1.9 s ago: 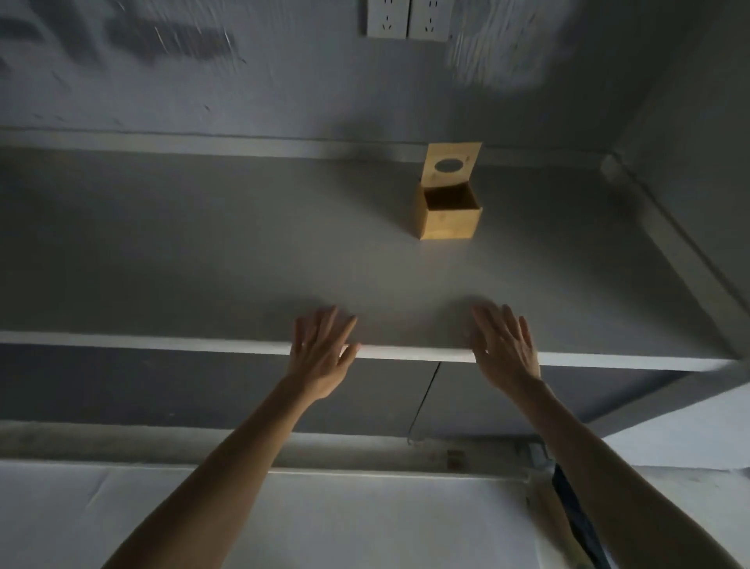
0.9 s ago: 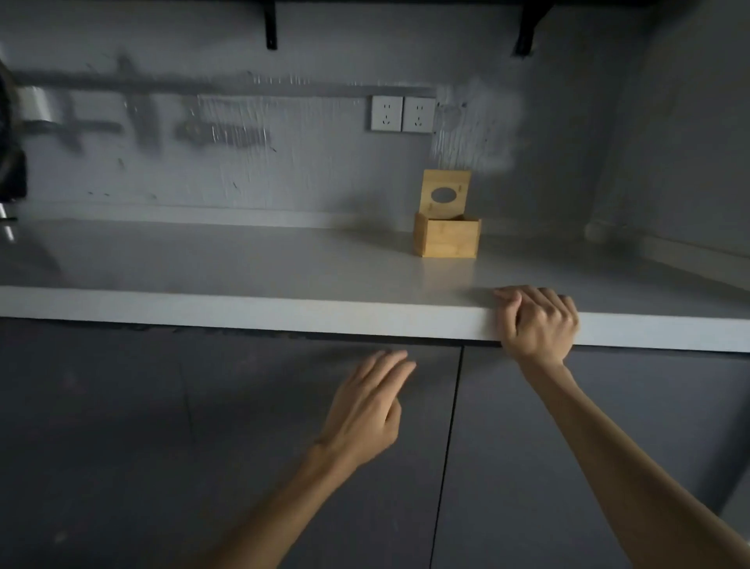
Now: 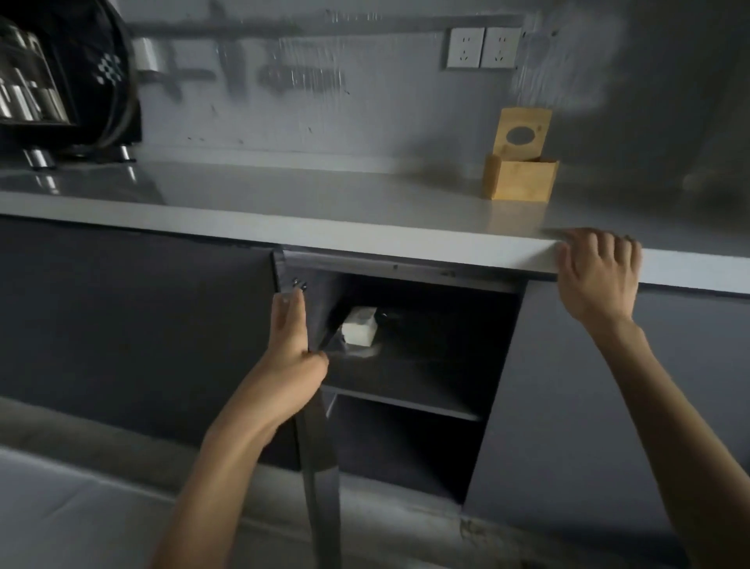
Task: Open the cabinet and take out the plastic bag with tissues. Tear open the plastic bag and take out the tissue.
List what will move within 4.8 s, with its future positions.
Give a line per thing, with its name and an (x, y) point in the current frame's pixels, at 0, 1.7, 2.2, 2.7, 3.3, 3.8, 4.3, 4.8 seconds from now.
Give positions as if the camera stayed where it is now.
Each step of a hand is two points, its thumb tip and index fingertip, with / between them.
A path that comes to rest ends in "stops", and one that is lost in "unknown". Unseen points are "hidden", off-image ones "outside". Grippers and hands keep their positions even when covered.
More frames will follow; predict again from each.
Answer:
dark grey cabinet door: (312, 440) (169, 452) (175, 443) (185, 447) (277, 467) (407, 372) stops
clear plastic bag: (363, 328) (363, 328) (361, 329) (359, 330) (418, 387) outside (659, 226) (577, 90)
thick stack of white tissues: (360, 326) (360, 326) (348, 331) (337, 336) (365, 471) (664, 369) (598, 299) (536, 161)
left hand: (320, 351)/(310, 283) (222, 337)/(236, 280) (221, 338)/(236, 281) (228, 337)/(240, 282) (268, 326)/(293, 291) (449, 257)/(444, 215) (454, 239)/(448, 226) (445, 247)/(449, 225)

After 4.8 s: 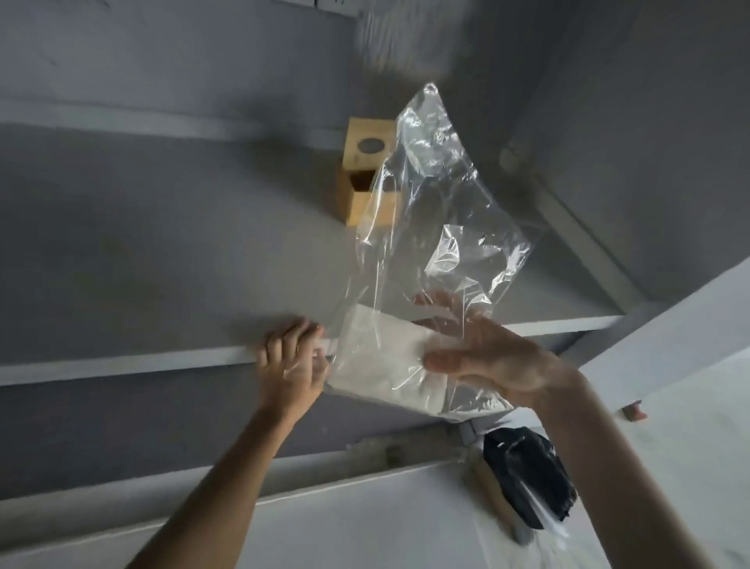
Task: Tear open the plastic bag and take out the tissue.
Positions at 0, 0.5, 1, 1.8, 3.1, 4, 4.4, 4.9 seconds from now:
clear plastic bag: (424, 264) outside outside outside (411, 124) (409, 91) (412, 101) (422, 104)
thick stack of white tissues: (389, 358) (451, 266) (451, 11) (362, 8) (350, 276) stops
left hand: (309, 353)/(309, 324) outside/(427, 29) unknown
right hand: (426, 369)/(412, 302) outside outside outside (498, 120)/(499, 102) (403, 107)/(390, 83) (421, 121)/(394, 108) (445, 142)/(410, 108)

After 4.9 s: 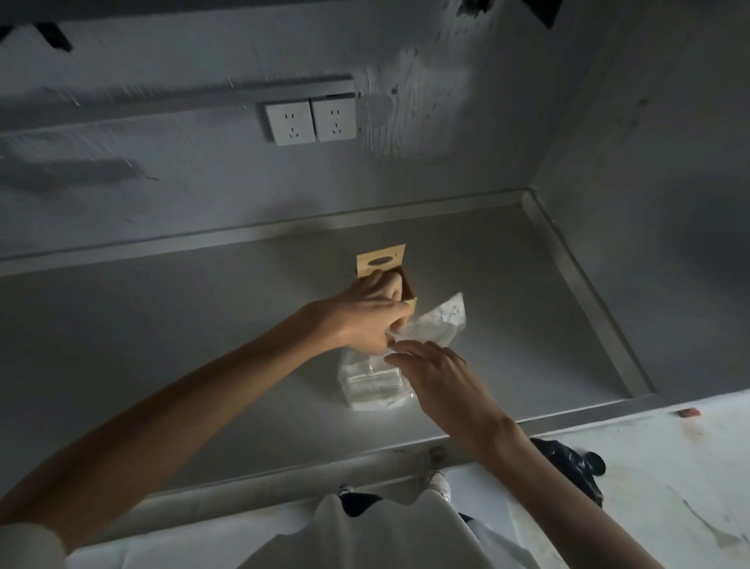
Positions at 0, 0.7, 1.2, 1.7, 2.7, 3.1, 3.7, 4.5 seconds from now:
clear plastic bag: (396, 358) (397, 356) (402, 364) (398, 360) (410, 336) (404, 340) (439, 372) (404, 371)
thick stack of white tissues: (375, 385) (375, 385) (375, 385) (375, 385) (375, 385) (365, 392) (369, 387) (400, 332)
left hand: (390, 335)/(395, 327) (387, 289)/(386, 289) (368, 335)/(402, 289) (365, 353)/(384, 291) (338, 338)/(381, 317) (341, 337)/(366, 334) (289, 309)/(291, 306) (357, 318)/(360, 322)
right hand: (416, 384)/(387, 364) (427, 411)/(396, 393) (416, 387)/(403, 383) (415, 403)/(384, 341) unknown

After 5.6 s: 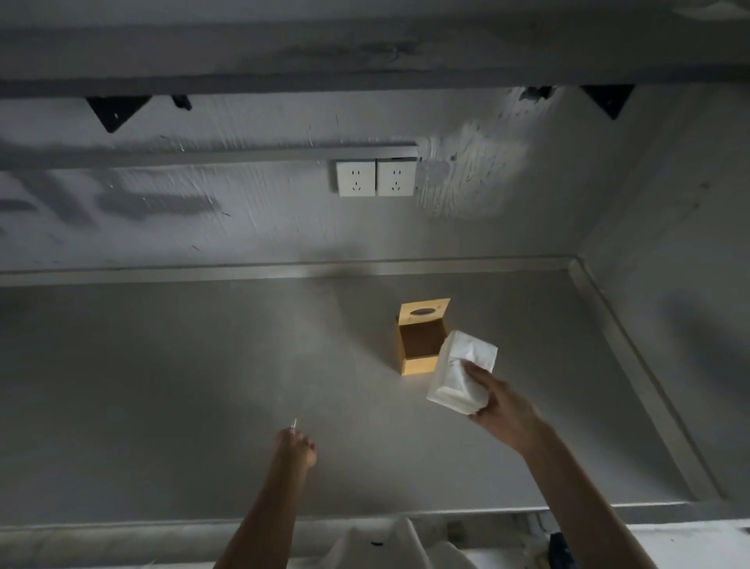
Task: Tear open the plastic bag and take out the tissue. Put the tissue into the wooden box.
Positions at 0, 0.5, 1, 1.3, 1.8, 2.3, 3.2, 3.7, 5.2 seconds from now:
thick stack of white tissues: (463, 372) (455, 387) (412, 393) (437, 401) (456, 441) (459, 455) (454, 446) (477, 447) (538, 469)
right hand: (462, 367)/(454, 364) (450, 387)/(439, 380) (412, 415)/(405, 406) (448, 439)/(461, 383) (463, 462)/(467, 423) (474, 468)/(471, 437) (474, 452)/(477, 442) (496, 466)/(488, 431) (555, 522)/(541, 468)

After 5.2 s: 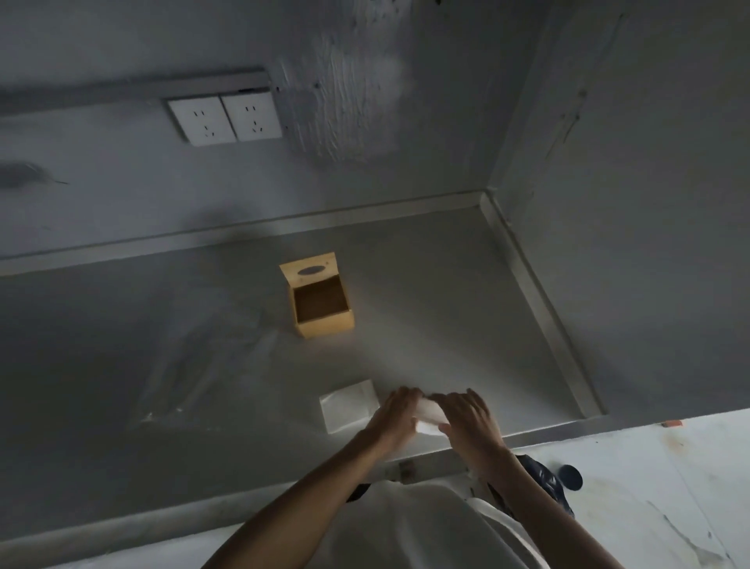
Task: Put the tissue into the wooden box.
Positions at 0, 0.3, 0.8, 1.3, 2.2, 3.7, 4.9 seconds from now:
thick stack of white tissues: (430, 414) (391, 374) (332, 293) (319, 318) (325, 337) (322, 343) (316, 340)
wooden tissue box: (320, 302) (320, 302) (314, 301) (324, 329) (323, 328) (315, 323) (316, 317)
left hand: (414, 417)/(420, 392) (376, 377)/(375, 353) (292, 279)/(291, 263) (293, 298)/(300, 297) (291, 296)/(297, 299) (293, 291)/(287, 299) (288, 308)/(293, 266)
right hand: (446, 461)/(435, 412) (403, 373)/(389, 347) (343, 296)/(337, 272) (330, 312)/(320, 291) (330, 328)/(327, 322) (329, 339)/(324, 332) (335, 364)/(322, 328)

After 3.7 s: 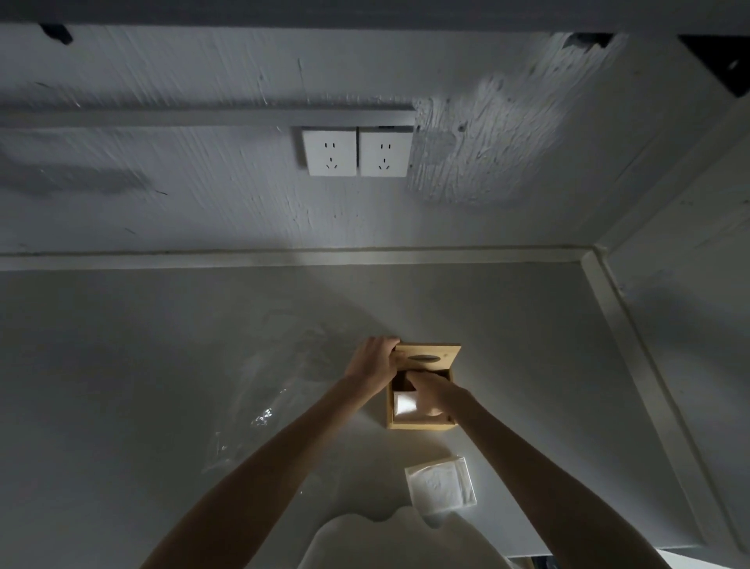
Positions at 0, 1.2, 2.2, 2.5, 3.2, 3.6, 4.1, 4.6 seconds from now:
thick stack of white tissues: (412, 405) (422, 413) (445, 400) (436, 391) (434, 434) (426, 393) (423, 399) (419, 403)
left hand: (400, 352)/(395, 362) (409, 385)/(423, 339) (423, 416)/(422, 369) (426, 412)/(404, 370) (423, 423)/(422, 387) (393, 366)/(392, 316) (389, 352)/(412, 345) (391, 350)/(412, 346)
right hand: (421, 402)/(413, 391) (440, 444)/(431, 401) (459, 416)/(463, 374) (448, 417)/(461, 361) (428, 434)/(413, 402) (428, 396)/(422, 363) (416, 397)/(411, 379) (418, 394)/(421, 394)

